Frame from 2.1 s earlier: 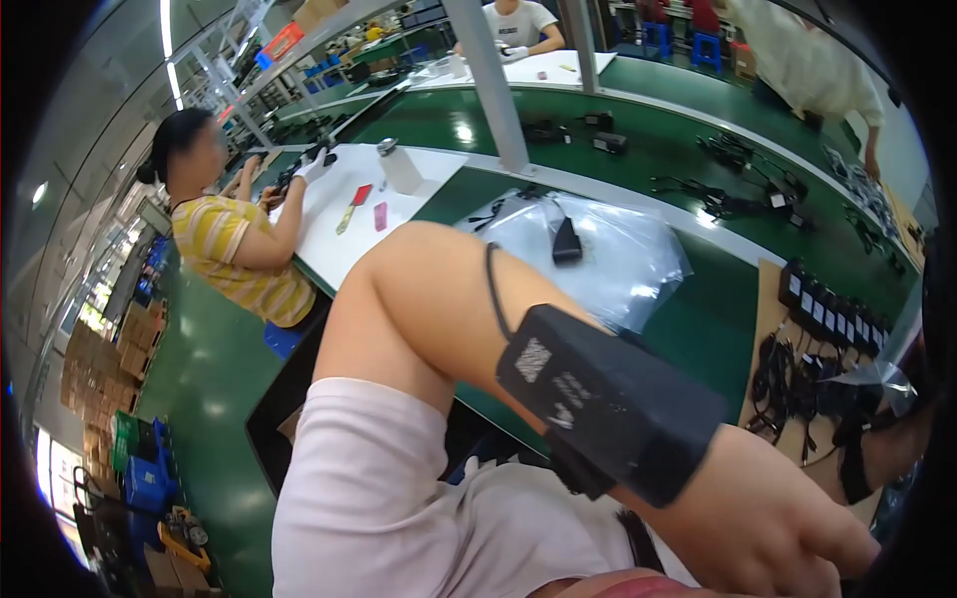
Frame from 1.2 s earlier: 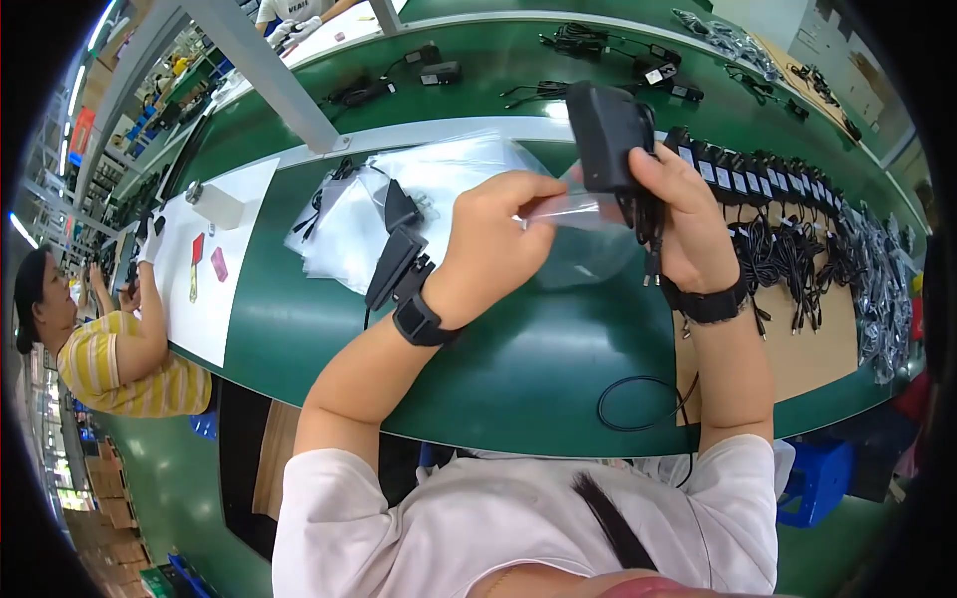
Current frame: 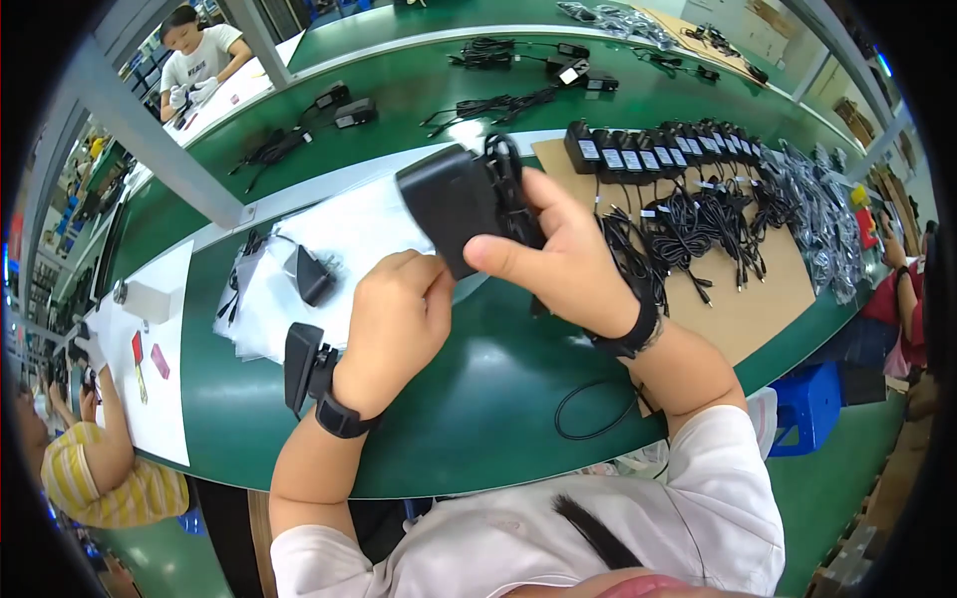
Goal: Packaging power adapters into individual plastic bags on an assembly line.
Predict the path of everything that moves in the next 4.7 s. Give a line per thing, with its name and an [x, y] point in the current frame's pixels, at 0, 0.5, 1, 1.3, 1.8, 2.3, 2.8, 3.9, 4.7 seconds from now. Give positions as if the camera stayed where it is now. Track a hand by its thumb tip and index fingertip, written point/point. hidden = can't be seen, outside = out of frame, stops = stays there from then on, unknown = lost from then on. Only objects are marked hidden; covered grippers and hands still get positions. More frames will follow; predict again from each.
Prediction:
black power adapter with cable: [461, 206] [488, 173] [473, 197] [468, 210] [467, 239] [467, 290] [460, 214] [461, 257] [456, 209]
clear plastic bag: [464, 281] [331, 162] [448, 271] [436, 272] [433, 284] [412, 244] [443, 206] [411, 205] [464, 278]
left hand: [445, 278]/[437, 278] [335, 240]/[320, 273] [470, 278]/[419, 287] [458, 272]/[409, 284] [455, 276]/[399, 285] [457, 256]/[433, 252] [410, 242]/[399, 238] [423, 228]/[419, 228] [411, 230]/[407, 228]
right hand: [474, 250]/[474, 183] [522, 176]/[475, 177] [498, 191]/[461, 209] [489, 216]/[469, 199] [481, 265]/[487, 209] [459, 314]/[443, 257] [479, 224]/[470, 217] [452, 281]/[441, 219] [474, 208]/[466, 198]

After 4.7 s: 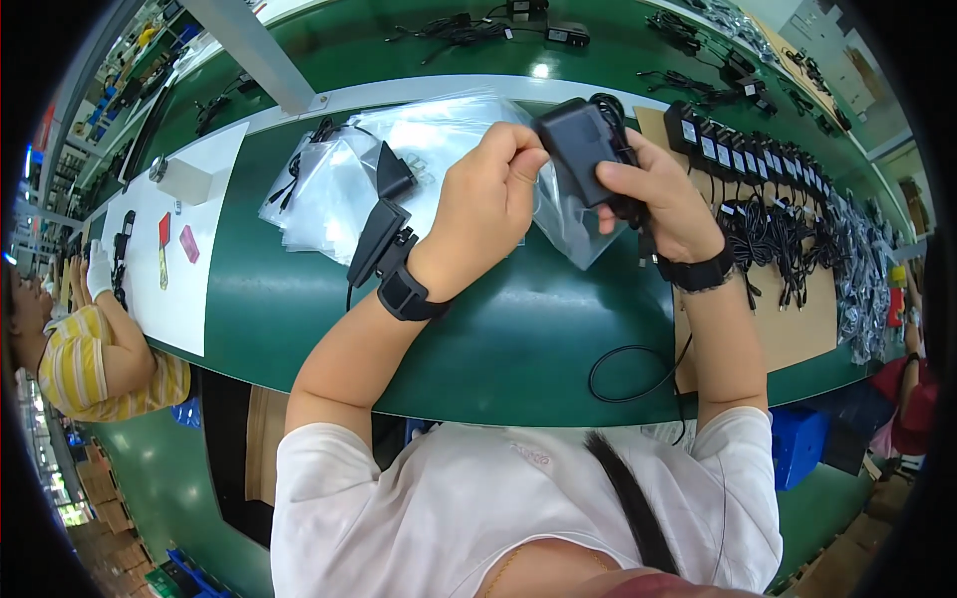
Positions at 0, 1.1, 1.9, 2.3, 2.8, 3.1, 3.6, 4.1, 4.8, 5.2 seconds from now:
black power adapter with cable: [583, 149] [569, 142] [544, 115] [499, 145] [477, 136] [432, 126] [419, 120] [430, 125] [493, 160] [519, 161]
clear plastic bag: [576, 217] [556, 93] [560, 127] [531, 157] [526, 152] [482, 131] [483, 112] [504, 97] [534, 155] [552, 145]
left hand: [537, 155]/[532, 152] [549, 171]/[545, 165] [625, 234]/[623, 220] [476, 89]/[494, 106] [520, 152]/[523, 133] [466, 127]/[474, 119] [441, 112]/[451, 104] [460, 116]/[472, 102] [507, 158]/[511, 142] [499, 148]/[511, 138]
right hand: [608, 155]/[591, 142] [580, 160]/[574, 162] [544, 139]/[589, 81] [517, 173]/[511, 130] [515, 186]/[528, 125] [537, 173]/[522, 120] [587, 131]/[588, 137] [646, 91]/[648, 38] [533, 166]/[532, 148] [551, 142]/[534, 129]

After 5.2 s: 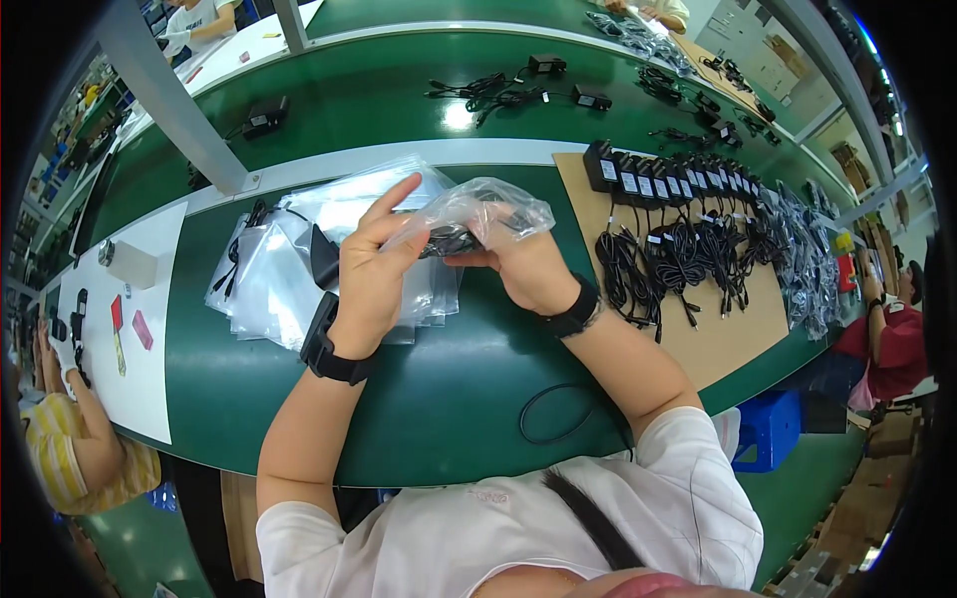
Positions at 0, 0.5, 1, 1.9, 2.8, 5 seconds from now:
black power adapter with cable: [441, 239] [435, 243] [449, 234] [445, 117] [503, 97] [503, 97]
clear plastic bag: [471, 218] [444, 220] [453, 226] [445, 117] [503, 97] [503, 97]
black power adapter with cable: [547, 64] [547, 64] [547, 64] [547, 64] [536, 53] [833, 228]
black power adapter with cable: [592, 99] [592, 99] [592, 99] [592, 99] [561, 78] [676, 194]
left hand: [421, 231]/[431, 218] [395, 218]/[406, 229] [410, 216]/[414, 212] [174, 492]/[194, 481] [383, 220]/[405, 210] [661, 163]/[661, 161]
right hand: [470, 216]/[452, 205] [458, 233]/[438, 216] [472, 225]/[462, 230] [440, 92]/[439, 78] [583, 22]/[585, 17] [840, 226]/[833, 216]

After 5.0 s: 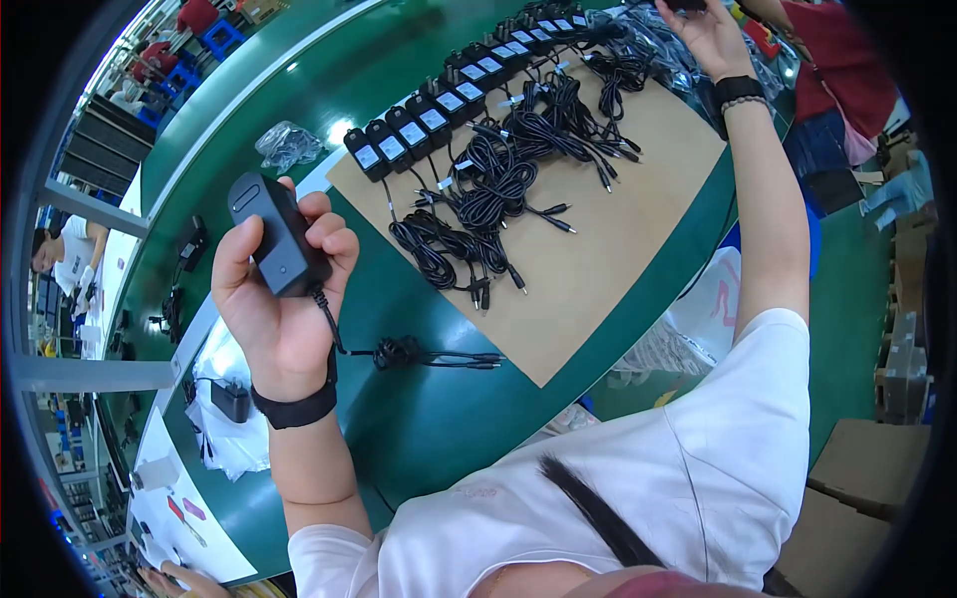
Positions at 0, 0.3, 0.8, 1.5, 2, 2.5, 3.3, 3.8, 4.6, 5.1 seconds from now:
black power adapter with cable: [685, 4] [667, 21] [680, 15] [665, 105] [685, 126] [680, 122] [672, 116] hidden hidden hidden
black power adapter with cable: [278, 235] [302, 230] [304, 224] [271, 258] [441, 156] [589, 144] [666, 128] [665, 133] hidden hidden
black power adapter with cable: hidden hidden hidden hidden hidden hidden hidden [215, 180] [243, 160] [247, 166]
black power adapter with cable: hidden hidden hidden hidden hidden hidden hidden [212, 198] [245, 177] [251, 180]
left hand: [249, 221]/[288, 183] [270, 212]/[311, 180] [276, 208]/[315, 182] [249, 248]/[282, 219] [418, 134]/[450, 125] [622, 188]/[567, 78] [403, 191]/[303, 103] [287, 311]/[220, 266] [121, 517]/[90, 490] [134, 564]/[109, 539]
right hand: outside [699, 6]/[676, 5] [695, 4]/outside [676, 107]/[668, 88] [687, 121]/[692, 90] [619, 202]/[586, 84] [673, 131]/[686, 118] [660, 119]/[678, 91] [269, 147]/[253, 135] [282, 161]/[262, 149]

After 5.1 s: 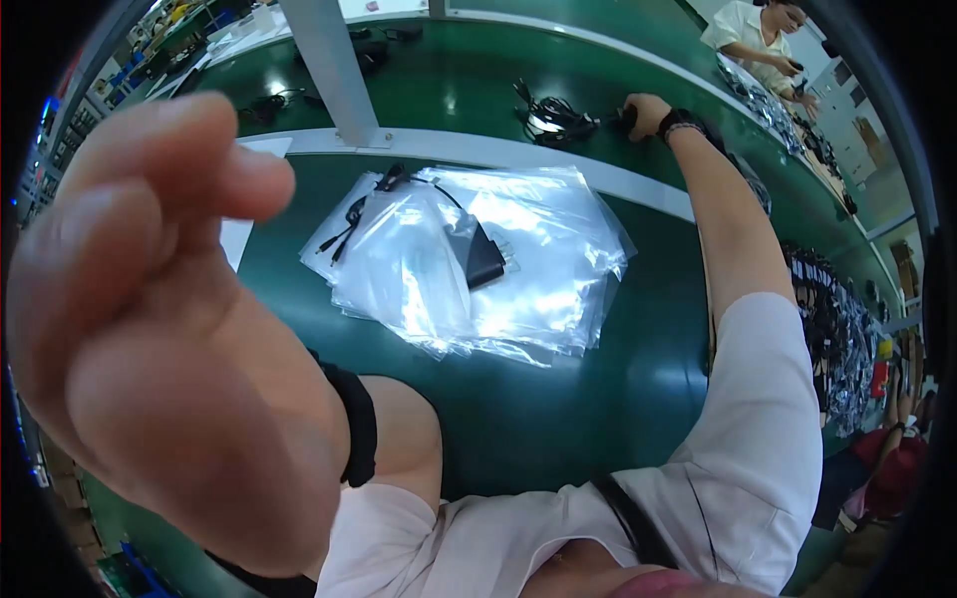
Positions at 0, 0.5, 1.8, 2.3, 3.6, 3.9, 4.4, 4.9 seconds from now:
black power adapter with cable: [630, 114] [861, 205] hidden [807, 406] [817, 377] [821, 380] [825, 393] [825, 393]
black power adapter with cable: [621, 124] [876, 223] [793, 363] [720, 405] [689, 325] [689, 321] [824, 334] [709, 236]
left hand: [107, 411]/[92, 206] [200, 202]/[243, 110] [807, 405]/[808, 258] [750, 492]/[767, 371] [766, 414]/[710, 289] [762, 407]/[707, 283] [785, 329]/[758, 306] [698, 200]/[703, 191]
right hand: [636, 140]/[626, 111] [844, 197]/[854, 187] [776, 321]/[795, 291] [806, 416]/[819, 416] [811, 376]/[823, 369] [812, 382]/[827, 372] [794, 362]/[804, 259] [719, 310]/[693, 193]

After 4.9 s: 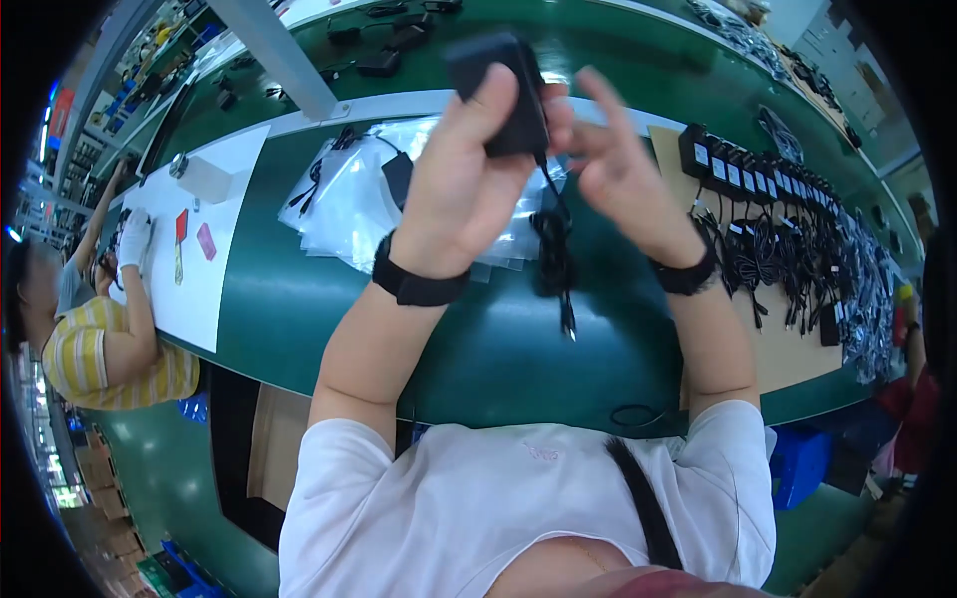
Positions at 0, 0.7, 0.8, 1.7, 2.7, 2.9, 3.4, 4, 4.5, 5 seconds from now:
black power adapter with cable: [501, 96] [520, 147] [515, 147] [494, 169] [513, 104] [615, 90] [732, 59] [712, 50] [694, 40] [583, 70]
clear plastic bag: hidden hidden hidden hidden hidden hidden [473, 202] [466, 210] [459, 218] [444, 204]
left hand: [493, 73]/[533, 70] [542, 118]/[532, 115] [539, 123]/[526, 121] [550, 184]/[494, 133] [558, 115]/[506, 88] [536, 141]/[516, 75] [454, 174]/[444, 181] [450, 201]/[439, 215] [454, 204]/[437, 217] [471, 178]/[455, 197]
right hand: [588, 177]/[577, 87] [583, 104]/[554, 63] [568, 111]/[545, 69] [553, 129]/[514, 134] [526, 159]/[532, 109] [578, 115]/[578, 79] [750, 71]/[714, 52] [729, 66]/[695, 56] [711, 63]/[681, 56] [616, 84]/[580, 102]

